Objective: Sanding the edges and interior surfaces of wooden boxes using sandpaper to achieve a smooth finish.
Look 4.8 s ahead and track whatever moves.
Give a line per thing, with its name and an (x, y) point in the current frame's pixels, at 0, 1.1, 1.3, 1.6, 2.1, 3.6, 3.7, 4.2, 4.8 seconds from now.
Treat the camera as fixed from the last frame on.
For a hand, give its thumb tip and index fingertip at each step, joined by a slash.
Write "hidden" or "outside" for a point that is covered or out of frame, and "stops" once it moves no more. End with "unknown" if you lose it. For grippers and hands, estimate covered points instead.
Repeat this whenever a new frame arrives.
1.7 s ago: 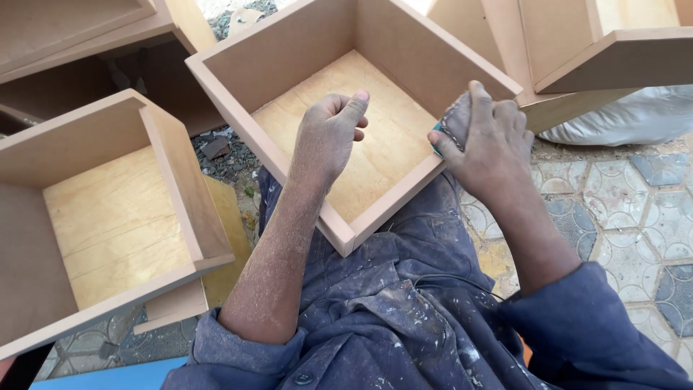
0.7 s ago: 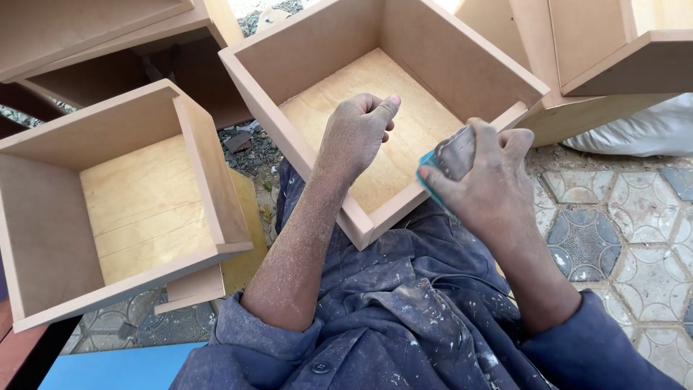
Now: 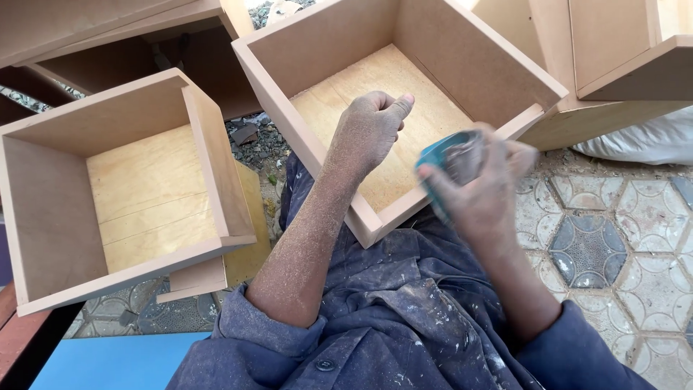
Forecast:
open wooden drawer box with plywood bottom: (390, 108) (392, 108) (396, 107) (394, 103) (397, 101) (396, 103) (394, 104) (394, 104) (399, 120)
folded teal-backed sandpaper: (452, 165) (520, 123) (516, 122) (481, 154) (475, 159) (424, 220) (498, 160) (547, 156) (540, 221)
left hand: (406, 96)/(403, 124) (448, 152)/(439, 168) (446, 149)/(437, 165) (441, 150)/(434, 165) (449, 164)/(437, 179) (422, 118)/(422, 142) (421, 124)/(424, 145) (419, 195)/(425, 172) (490, 197)/(507, 168)
right hand: (418, 166)/(473, 127) (490, 132)/(551, 101) (498, 133)/(533, 101) (480, 168)/(486, 124) (471, 173)/(481, 138) (403, 251)/(415, 192) (470, 178)/(497, 148) (534, 152)/(565, 121) (529, 231)/(532, 190)

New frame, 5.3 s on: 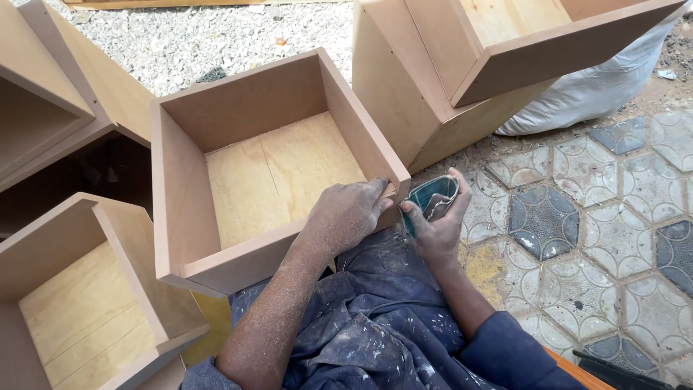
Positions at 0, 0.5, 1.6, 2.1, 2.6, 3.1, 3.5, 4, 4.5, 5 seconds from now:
folded teal-backed sandpaper: (430, 203) (422, 197) (413, 178) (416, 203) (420, 201) (408, 208) (411, 171) (433, 200) (426, 136) (433, 162)
left hand: (384, 201)/(385, 187) (375, 212)/(380, 191) (358, 204)/(367, 195) (358, 202)/(366, 192) (360, 201)/(366, 191) (359, 205)/(367, 195) (359, 206)/(367, 195) (375, 203)/(384, 188) (385, 187)/(392, 177) (384, 178)/(390, 173)
right hand: (400, 202)/(452, 168) (388, 198)/(441, 159) (375, 178)/(431, 140) (390, 199)/(438, 172) (387, 195)/(440, 174) (374, 217)/(419, 177) (378, 188)/(423, 133) (417, 194)/(434, 186) (427, 120)/(420, 127) (414, 155)/(433, 147)

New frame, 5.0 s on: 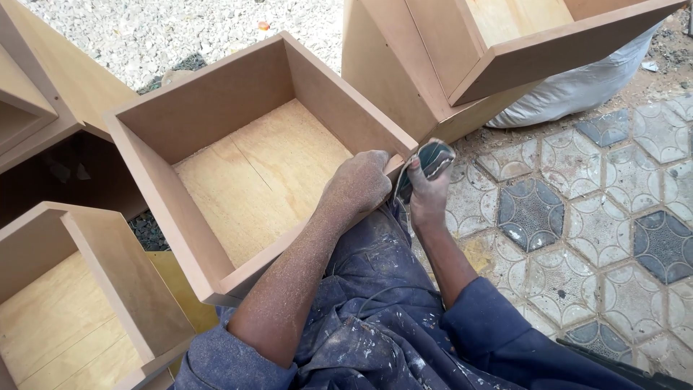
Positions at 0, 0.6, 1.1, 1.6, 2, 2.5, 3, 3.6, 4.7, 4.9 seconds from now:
folded teal-backed sandpaper: (429, 165) (437, 148) (427, 160) (426, 160) (433, 137) (434, 135) (445, 153) (409, 192) (416, 181) (431, 156)
right hand: (410, 159)/(428, 148) (415, 145)/(445, 129) (401, 162)/(432, 132) (400, 166)/(430, 133) (406, 141)/(441, 120) (408, 136)/(440, 120) (424, 148)/(453, 127) (391, 198)/(416, 169) (393, 184)/(422, 164) (398, 161)/(434, 131)

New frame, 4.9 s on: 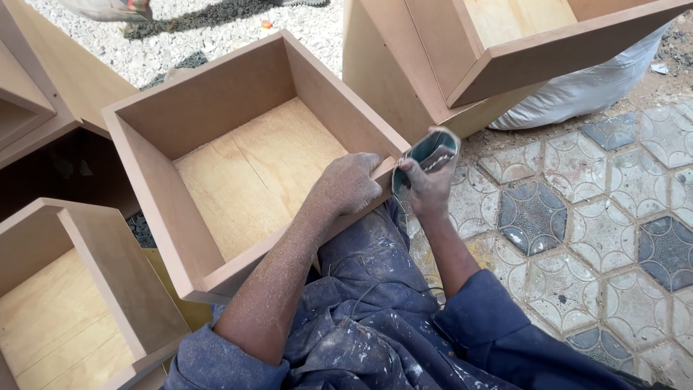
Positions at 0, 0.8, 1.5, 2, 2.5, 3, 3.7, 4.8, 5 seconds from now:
folded teal-backed sandpaper: (430, 155) (414, 186) (425, 176) (433, 147) (428, 165) (424, 173) (422, 172) (431, 145) (417, 182)
right hand: (396, 159)/(434, 129) (386, 193)/(421, 158) (398, 175)/(431, 161) (401, 142)/(437, 135) (401, 162)/(432, 156) (396, 168)/(428, 163) (394, 168)/(426, 165) (410, 144)/(438, 132) (392, 182)/(423, 165)

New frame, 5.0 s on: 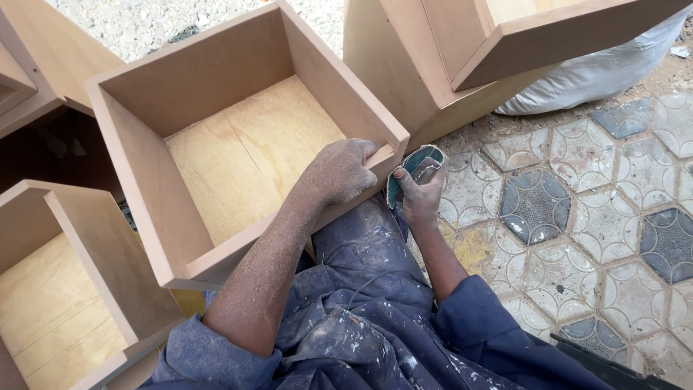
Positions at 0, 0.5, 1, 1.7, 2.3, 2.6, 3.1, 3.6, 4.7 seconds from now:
folded teal-backed sandpaper: (417, 171) (421, 191) (426, 153) (431, 140) (430, 149) (419, 168) (419, 169) (430, 201) (428, 160)
right hand: (392, 171)/(424, 154) (401, 192)/(433, 176) (400, 154)/(435, 136) (406, 138)/(432, 128) (399, 142)/(425, 139) (394, 166)/(421, 163) (395, 169)/(426, 158) (403, 204)/(442, 184) (403, 154)/(435, 141)

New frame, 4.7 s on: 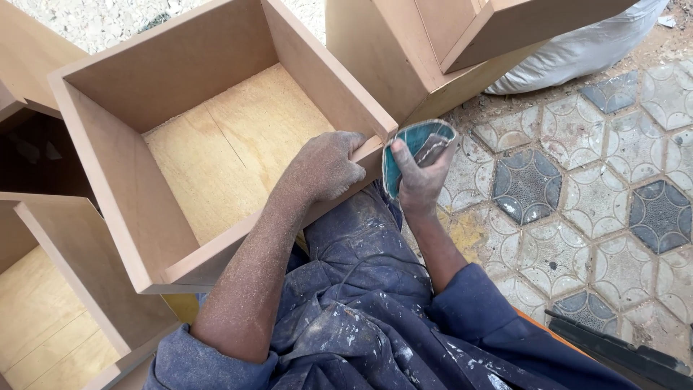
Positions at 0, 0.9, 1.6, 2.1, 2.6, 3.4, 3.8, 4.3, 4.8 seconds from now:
open wooden drawer box with plywood bottom: (222, 135) (222, 138) (217, 136) (216, 136) (216, 133) (227, 136) (226, 136) (231, 137) (241, 138)
folded teal-backed sandpaper: (418, 149) (427, 142) (413, 162) (414, 185) (412, 109) (448, 151) (456, 187) (421, 207) (446, 209)
left hand: (356, 162)/(360, 161) (358, 165)/(360, 166) (359, 167)/(359, 166) (357, 167)/(355, 167) (364, 134)/(352, 161) (385, 159)/(355, 157) (374, 173)/(356, 156) (384, 161)/(359, 153) (389, 177)/(350, 183)
right hand: (392, 144)/(425, 130) (400, 136)/(444, 119) (390, 159)/(428, 144) (388, 187)/(417, 165) (377, 118)/(399, 93) (425, 151)/(440, 127) (428, 200)/(417, 168) (398, 223)/(408, 134) (425, 222)/(429, 161)

